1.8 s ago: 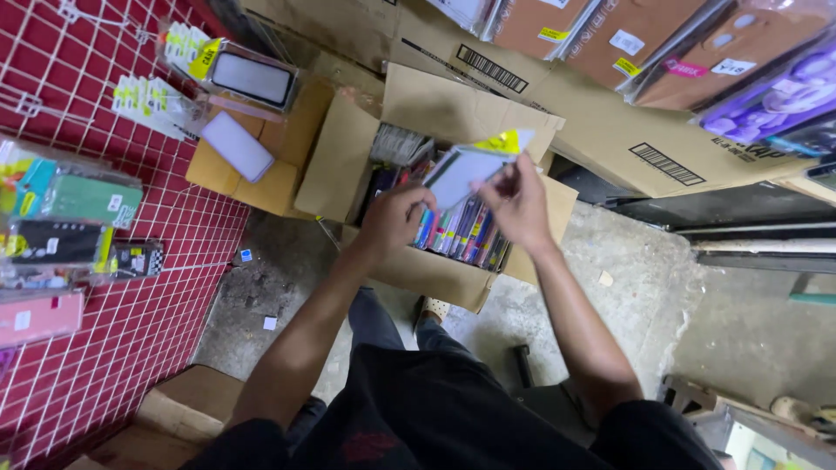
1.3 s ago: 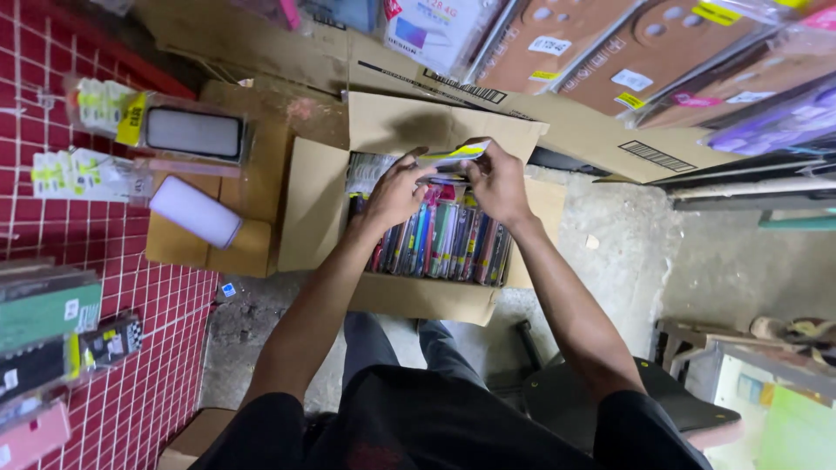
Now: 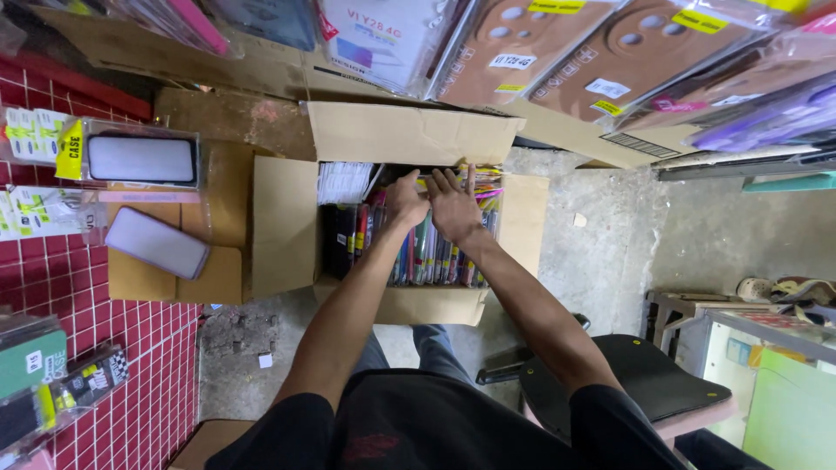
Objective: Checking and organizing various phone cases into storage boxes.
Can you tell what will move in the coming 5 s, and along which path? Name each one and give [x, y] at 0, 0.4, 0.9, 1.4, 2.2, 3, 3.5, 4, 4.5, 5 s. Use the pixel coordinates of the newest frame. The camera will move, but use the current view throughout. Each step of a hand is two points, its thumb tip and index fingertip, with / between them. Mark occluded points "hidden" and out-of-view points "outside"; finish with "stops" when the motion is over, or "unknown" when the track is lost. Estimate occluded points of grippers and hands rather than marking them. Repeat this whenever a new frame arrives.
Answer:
lavender phone case: [157, 243] [157, 243] [157, 243] [157, 243] [141, 263] [144, 255] [175, 281] [202, 328] [178, 375] [195, 349]
clear plastic sleeve with pink strip: [144, 209] [144, 209] [144, 209] [144, 209] [144, 209] [156, 227] [179, 256] [174, 309] [156, 347] [159, 350]
left hand: [430, 193]/[419, 171] [422, 190]/[420, 176] [423, 203]/[426, 198] [250, 269]/[253, 255] [172, 294]/[174, 281] [186, 267]/[194, 266] [209, 283]/[211, 283] [231, 349]/[220, 344] [215, 400]/[193, 393] [200, 433]/[136, 416]
right hand: [440, 205]/[430, 176] [445, 202]/[432, 176] [441, 201]/[429, 188] [307, 256]/[283, 238] [204, 290]/[187, 281] [190, 285]/[184, 257] [217, 318]/[217, 305] [209, 395]/[194, 372] [183, 417]/[184, 385] [189, 387]/[197, 363]

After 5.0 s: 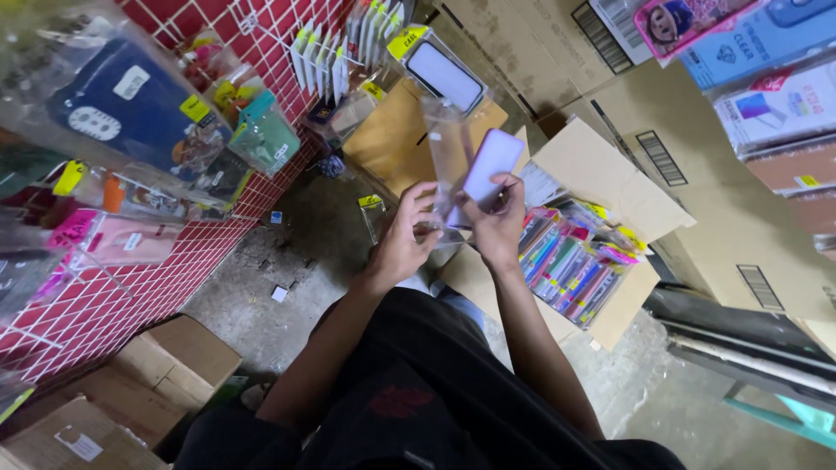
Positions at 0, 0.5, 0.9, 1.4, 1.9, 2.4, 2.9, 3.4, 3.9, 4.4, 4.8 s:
lavender phone case: [487, 174] [521, 208] [554, 230] [558, 229] [513, 231] [482, 235] [489, 218] [489, 212] [469, 216] [469, 202] [482, 191]
clear plastic sleeve with pink strip: [448, 159] [429, 200] [433, 198] [445, 191] [442, 178] [429, 177] [417, 171] [436, 165] [444, 161] [446, 163] [465, 177]
left hand: [441, 234]/[431, 183] [432, 226]/[431, 186] [438, 219]/[439, 184] [447, 217]/[451, 172] [447, 202]/[450, 175] [446, 192]/[446, 185] [451, 201]/[460, 191] [460, 226]/[480, 205] [440, 224]/[459, 196] [442, 228]/[462, 192] [458, 238]/[468, 203]
right hand: [462, 195]/[493, 181] [537, 226]/[514, 185] [577, 258]/[535, 205] [578, 254]/[546, 206] [520, 259]/[506, 216] [488, 277]/[480, 236] [488, 255]/[493, 228] [484, 245]/[501, 220] [473, 266]/[482, 231] [473, 260]/[484, 233] [482, 251]/[500, 221]

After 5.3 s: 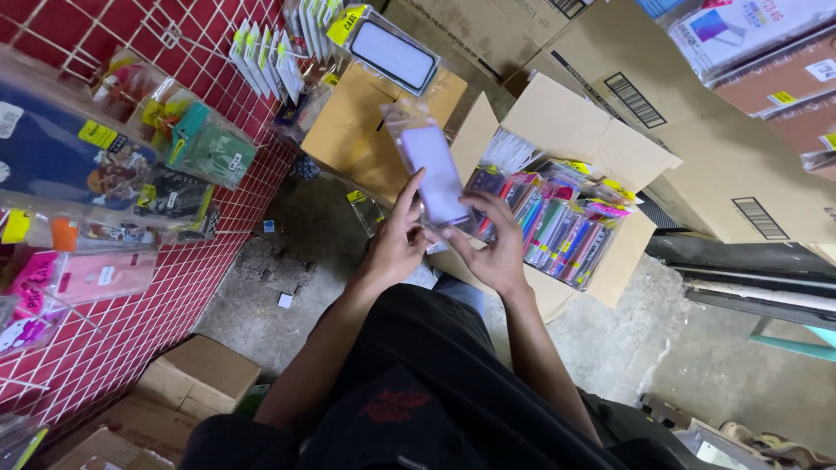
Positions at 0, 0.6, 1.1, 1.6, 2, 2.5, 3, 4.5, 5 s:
lavender phone case: [434, 174] [430, 192] [422, 175] [420, 164] [420, 158] [428, 153] [425, 155] [461, 169] [523, 183]
clear plastic sleeve with pink strip: [427, 166] [424, 182] [416, 165] [416, 153] [415, 148] [424, 146] [422, 148] [460, 160] [524, 177]
left hand: [426, 234]/[419, 169] [438, 245]/[433, 185] [438, 228]/[421, 170] [434, 215]/[418, 158] [435, 209]/[417, 151] [431, 206]/[414, 149] [427, 220]/[421, 161] [455, 221]/[459, 191] [511, 218]/[514, 201]
right hand: [445, 232]/[461, 200] [455, 209]/[457, 202] [447, 210]/[449, 193] [461, 198]/[450, 190] [446, 199]/[442, 182] [437, 210]/[435, 199] [441, 211]/[440, 195] [475, 218]/[482, 217] [514, 239]/[543, 199]

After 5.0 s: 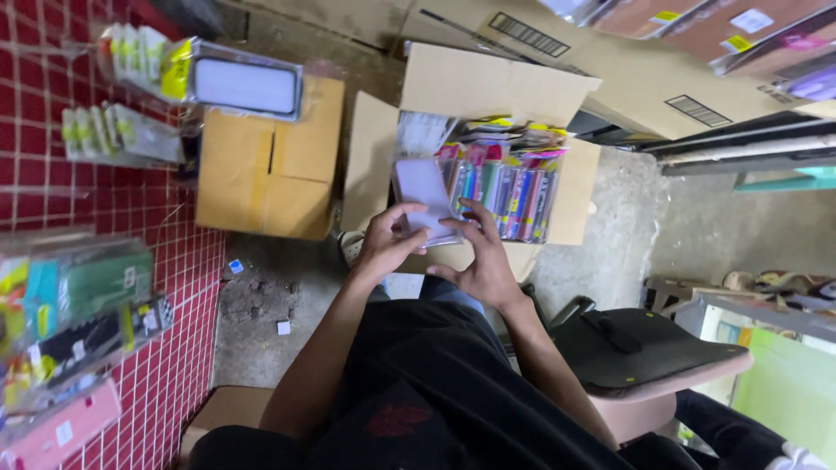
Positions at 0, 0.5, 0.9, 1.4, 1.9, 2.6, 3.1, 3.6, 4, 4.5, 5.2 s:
lavender phone case: [425, 198] [506, 158] [535, 121] [515, 123] hidden hidden hidden hidden hidden hidden hidden
clear plastic sleeve with pink strip: [423, 192] [506, 158] [535, 121] [515, 123] hidden hidden hidden hidden hidden hidden hidden
black phone case with white insert: [244, 86] [244, 86] [244, 86] [244, 86] [244, 86] [250, 76] [250, 78] [239, 126] [286, 130] [355, 148] [415, 140]
clear sleeve with yellow CASE header: [232, 84] [232, 84] [232, 84] [232, 84] [232, 84] [239, 73] [238, 75] [223, 118] [271, 117] [328, 139] [361, 143]
left hand: [429, 232]/[427, 209] [483, 143]/[483, 141] [510, 151]/[509, 130] [503, 168]/[498, 138] [459, 154]/[453, 144] [264, 211]/[262, 201] [242, 221]/[245, 212] [265, 196]/[235, 172] [283, 196]/[259, 167] [315, 214]/[287, 181] [366, 251]/[349, 204]
right hand: [431, 268]/[444, 221] [540, 173]/[531, 161] [568, 122]/[564, 107] [530, 122]/[525, 121] [501, 126]/[495, 114] [276, 107]/[248, 54] [267, 113]/[240, 61] [242, 181]/[227, 121] [271, 202]/[285, 141] [357, 210]/[369, 177] [449, 176]/[428, 174]

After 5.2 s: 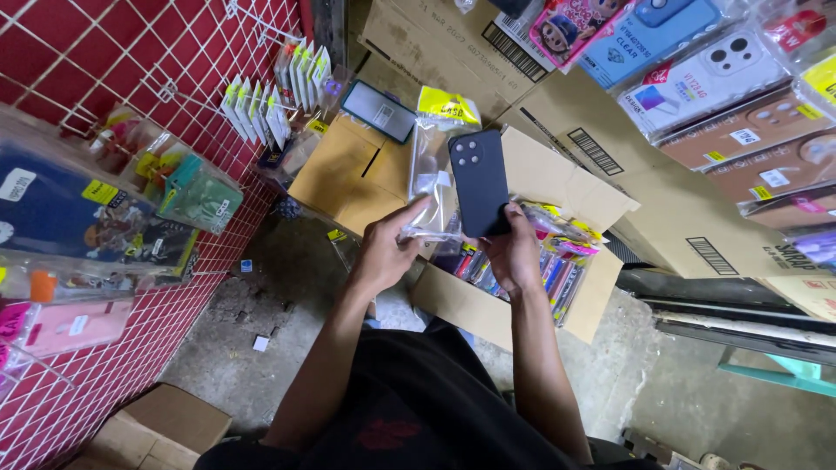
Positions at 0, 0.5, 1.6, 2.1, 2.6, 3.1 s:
black phone case with white insert: [481, 183] [455, 235] [445, 235] [447, 227] [426, 223] [439, 201]
clear sleeve with yellow CASE header: [440, 167] [397, 149] [383, 160] [384, 140] [398, 184] [437, 194]
left hand: [421, 240]/[428, 194] [400, 216]/[402, 198] [394, 205]/[396, 198] [403, 218]/[410, 183] [407, 228]/[403, 183] [418, 264]/[432, 212]
right hand: [510, 207]/[491, 202] [480, 260]/[482, 243] [466, 261]/[473, 254] [457, 265]/[463, 249] [433, 266]/[431, 238] [444, 250]/[444, 237]

